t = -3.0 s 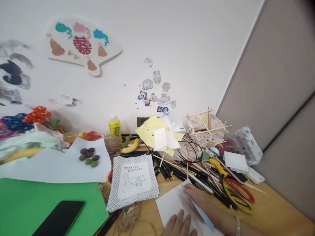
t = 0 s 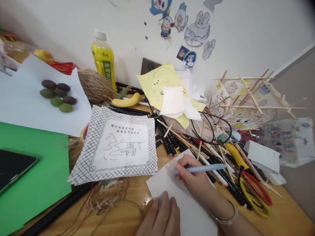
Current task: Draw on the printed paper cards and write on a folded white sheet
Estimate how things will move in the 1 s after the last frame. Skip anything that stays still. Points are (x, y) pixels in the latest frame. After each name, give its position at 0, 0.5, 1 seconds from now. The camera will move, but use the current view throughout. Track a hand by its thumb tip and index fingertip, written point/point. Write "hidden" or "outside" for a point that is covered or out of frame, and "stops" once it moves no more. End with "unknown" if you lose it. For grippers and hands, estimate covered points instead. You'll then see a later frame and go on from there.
light blue pen: (201, 168) (203, 194) (201, 194)
right hand: (176, 164)/(182, 176) (169, 183)/(180, 199) (171, 182)/(181, 199)

